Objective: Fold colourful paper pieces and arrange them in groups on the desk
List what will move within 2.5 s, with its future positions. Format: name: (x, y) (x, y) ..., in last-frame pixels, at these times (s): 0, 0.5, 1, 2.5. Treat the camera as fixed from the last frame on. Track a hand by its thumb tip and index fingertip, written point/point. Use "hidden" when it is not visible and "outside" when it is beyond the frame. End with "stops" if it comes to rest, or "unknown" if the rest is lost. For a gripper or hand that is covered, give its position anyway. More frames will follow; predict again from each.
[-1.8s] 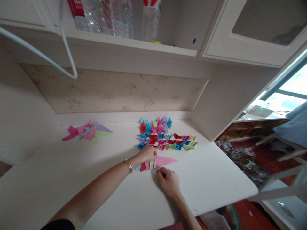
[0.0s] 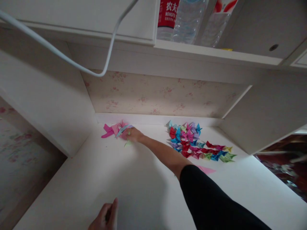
pink paper crane: (123, 125) (121, 127) (127, 133) (172, 175)
right hand: (125, 137)/(125, 134) (118, 127)/(120, 125) (133, 133)/(132, 135) (184, 173)/(180, 169)

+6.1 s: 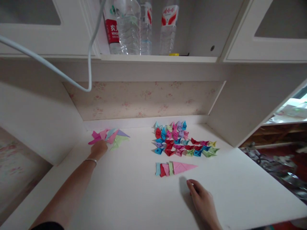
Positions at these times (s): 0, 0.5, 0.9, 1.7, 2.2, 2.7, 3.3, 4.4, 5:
light blue folded paper triangle: (111, 134) (106, 134) (110, 134) (125, 160) (134, 168) (140, 162) (133, 169) (142, 163) (135, 174)
left hand: (104, 145)/(105, 146) (102, 142)/(104, 142) (102, 144)/(105, 140) (117, 162)/(118, 161) (121, 172)/(123, 166) (143, 166)/(141, 162) (139, 166)/(140, 163) (137, 167)/(138, 169) (132, 174)/(133, 175)

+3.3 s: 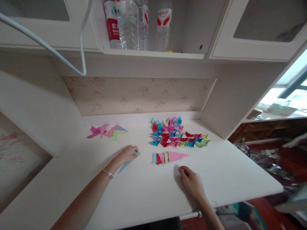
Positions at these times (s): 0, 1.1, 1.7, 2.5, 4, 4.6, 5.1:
light blue folded paper triangle: (130, 159) (140, 150) (133, 162) (131, 151) (182, 157) stops
left hand: (137, 155)/(138, 153) (135, 152)/(136, 155) (130, 161)/(131, 163) (130, 153)/(132, 155) (178, 156)/(175, 158) (159, 157)/(155, 165) (130, 183)/(127, 192)

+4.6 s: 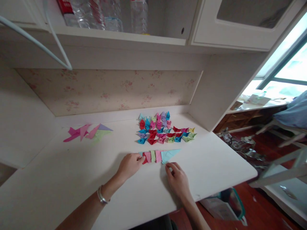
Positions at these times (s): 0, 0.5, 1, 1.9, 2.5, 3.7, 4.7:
pink folded paper triangle: (84, 130) (84, 130) (84, 130) (84, 130) (84, 130) (84, 130) (72, 139)
left hand: (144, 156)/(139, 166) (110, 189)/(107, 200) (109, 190)/(109, 198) (108, 191)/(110, 195) (109, 191)/(108, 197) (108, 185)/(109, 189) (104, 190)/(109, 192)
right hand: (168, 167)/(165, 167) (165, 170)/(161, 163) (163, 172)/(161, 168) (163, 173)/(161, 168) (163, 172)/(161, 168) (82, 153)/(82, 152) (82, 145)/(81, 144)

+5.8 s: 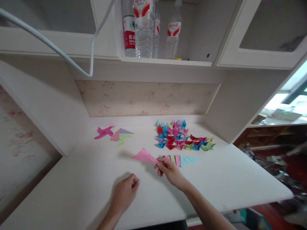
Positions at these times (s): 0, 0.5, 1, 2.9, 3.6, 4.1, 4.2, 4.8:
pink folded paper triangle: (145, 157) (194, 160) (189, 161) stops
magenta paper pinwheel: (104, 132) (104, 132) (104, 132) (104, 126) (171, 185) (168, 181) stops
left hand: (136, 180)/(135, 185) (138, 180)/(136, 187) (139, 179)/(136, 187) (101, 136)/(99, 135) (170, 209)/(174, 202) (156, 195)/(159, 190) (139, 187)/(141, 185) (119, 181)/(121, 184)
right hand: (158, 163)/(156, 165) (207, 161)/(208, 167) (198, 159)/(201, 162) (205, 155)/(205, 158) (205, 158)/(204, 160) (205, 158)/(204, 160) (204, 157)/(203, 159) (120, 144)/(121, 145)

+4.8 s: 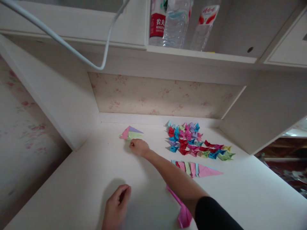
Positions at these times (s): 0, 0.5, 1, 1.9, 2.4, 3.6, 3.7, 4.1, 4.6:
pink folded paper triangle: (126, 133) (125, 131) (135, 139) (167, 166) (166, 163) (172, 167) (167, 161) (167, 160) (167, 157)
left hand: (131, 188)/(132, 189) (133, 187)/(135, 192) (134, 187)/(135, 192) (149, 171)/(148, 173) (164, 161)/(163, 164) (161, 160)/(161, 159) (159, 158)/(160, 160) (160, 157)/(160, 159) (157, 155)/(158, 163)
right hand: (131, 145)/(132, 146) (121, 137)/(127, 135) unknown

